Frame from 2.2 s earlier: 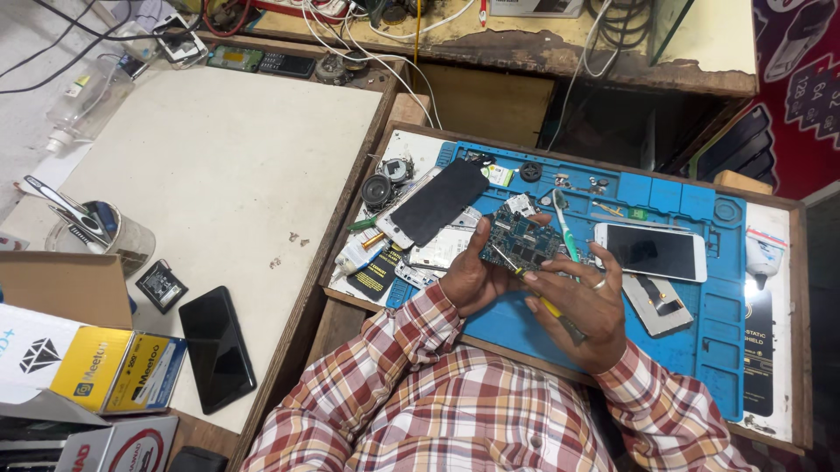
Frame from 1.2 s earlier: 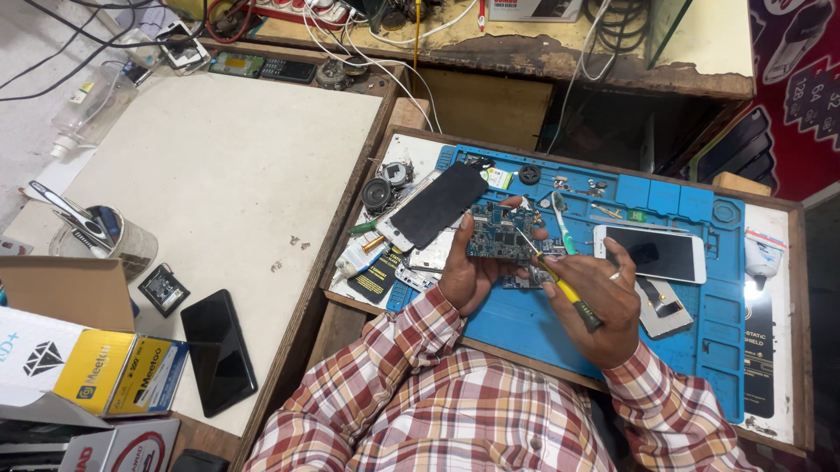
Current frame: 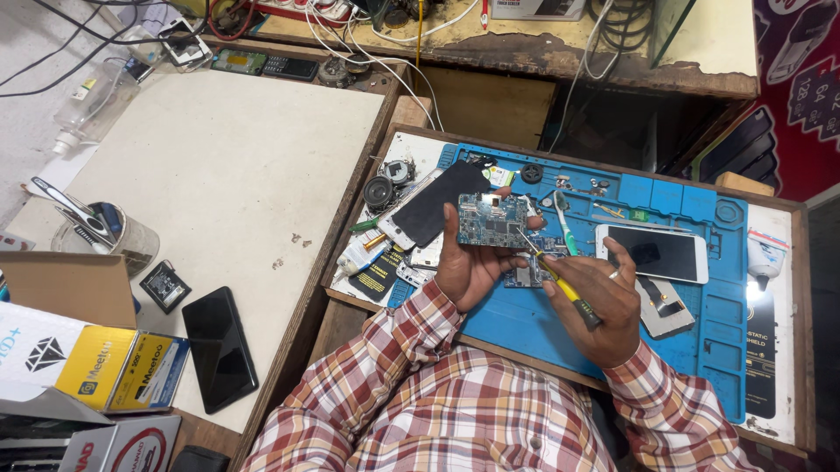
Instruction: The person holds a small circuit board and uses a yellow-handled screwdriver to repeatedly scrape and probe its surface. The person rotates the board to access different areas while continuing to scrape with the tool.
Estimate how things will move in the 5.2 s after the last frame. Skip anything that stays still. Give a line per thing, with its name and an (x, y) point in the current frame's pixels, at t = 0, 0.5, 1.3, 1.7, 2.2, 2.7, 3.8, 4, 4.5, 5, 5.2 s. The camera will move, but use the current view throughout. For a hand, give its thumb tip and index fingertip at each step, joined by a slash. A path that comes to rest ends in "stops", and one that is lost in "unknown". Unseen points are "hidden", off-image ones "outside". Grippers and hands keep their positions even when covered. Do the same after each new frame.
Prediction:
small blue-green circuit board: (492, 220) (494, 221) (492, 225) (490, 225) (490, 227) (490, 225) (500, 226) (497, 224) (502, 228) (519, 246) (489, 223)
yellow-handled screwdriver: (560, 282) (559, 281) (559, 281) (561, 282) (561, 279) (564, 281) (560, 278) (563, 280) (564, 281) (633, 250) (567, 274)
left hand: (443, 205)/(509, 191) (444, 201)/(512, 190) (446, 200)/(517, 195) (446, 200)/(516, 196) (443, 200)/(516, 194) (441, 204)/(510, 192) (459, 216)/(510, 193) (455, 216)/(508, 192) (464, 222)/(512, 193) (483, 243)/(529, 212) (440, 206)/(504, 191)
right hand: (544, 287)/(547, 263) (544, 286)/(546, 262) (546, 287)/(547, 262) (546, 288)/(547, 263) (548, 286)/(549, 259) (552, 285)/(553, 262) (548, 278)/(550, 257) (552, 280)/(553, 259) (551, 279)/(553, 258) (611, 247)/(616, 226) (557, 277)/(561, 257)

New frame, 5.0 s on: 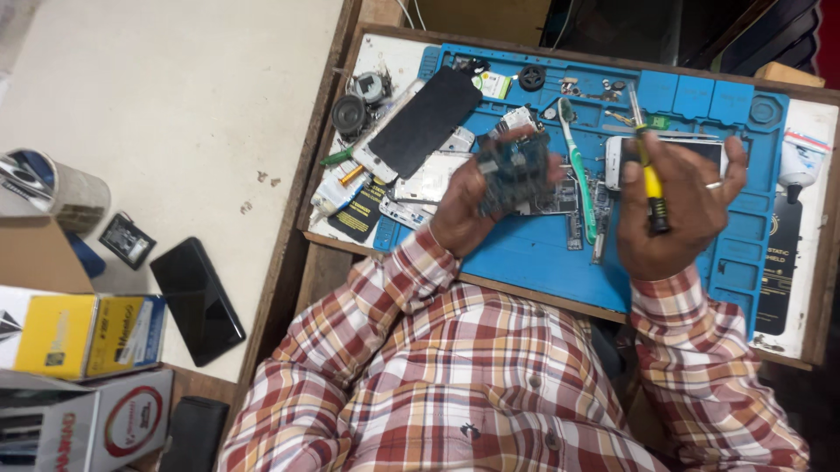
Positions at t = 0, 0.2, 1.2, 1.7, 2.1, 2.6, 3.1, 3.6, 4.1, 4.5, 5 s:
small blue-green circuit board: (513, 172) (478, 147) (481, 146) (493, 155) (506, 165) (507, 167) (510, 173) (529, 201) (547, 202) (552, 204) (548, 211)
yellow-handled screwdriver: (648, 168) (569, 200) (563, 213) (595, 201) (581, 205) (580, 210) (588, 208) (575, 197) (585, 181) (590, 183) (584, 187)
left hand: (470, 171)/(525, 129) (419, 129)/(495, 106) (427, 130)/(497, 108) (431, 134)/(513, 123) (467, 160)/(523, 119) (508, 190)/(518, 120) (482, 183)/(527, 124) (500, 203)/(553, 150) (513, 227)/(563, 159) (517, 229)/(566, 156) (515, 240)/(562, 157)
right hand: (622, 165)/(629, 139) (558, 204)/(562, 181) (551, 210)/(549, 192) (585, 198)/(589, 175) (565, 206)/(572, 178) (561, 210)/(563, 182) (567, 208)/(563, 182) (522, 257)/(560, 177) (536, 234)/(575, 162) (537, 236)/(581, 165) (535, 237)/(573, 169)

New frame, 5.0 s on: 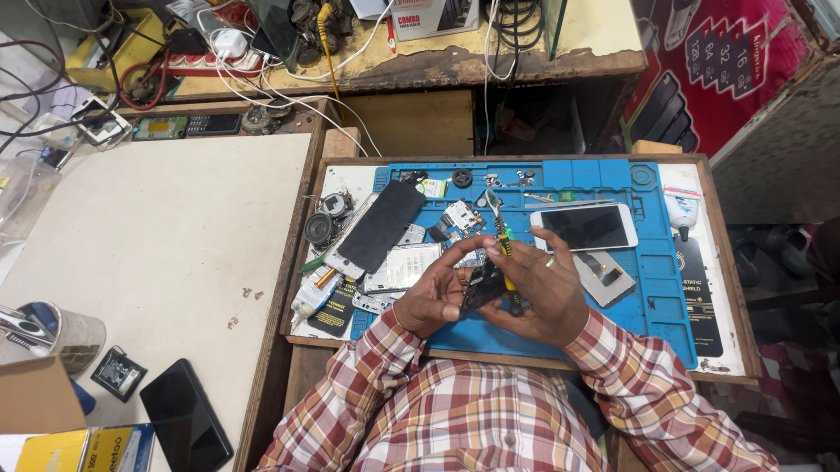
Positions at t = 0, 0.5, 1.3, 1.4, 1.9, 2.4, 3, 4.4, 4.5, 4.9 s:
small blue-green circuit board: (483, 285) (479, 289) (478, 295) (474, 299) (473, 300) (474, 302) (483, 286) stops
left hand: (458, 314)/(489, 238) (455, 303)/(487, 235) (456, 305)/(486, 232) (450, 300)/(485, 231) (452, 296)/(482, 229) (457, 299)/(482, 230) (459, 306)/(489, 231) (458, 314)/(490, 232) (457, 311)/(489, 233) (458, 305)/(488, 234)
right hand: (480, 309)/(490, 248) (478, 310)/(484, 255) (480, 313)/(480, 262) (479, 314)/(477, 263) (478, 316)/(476, 264) (478, 316)/(475, 267) (483, 310)/(488, 247) stops

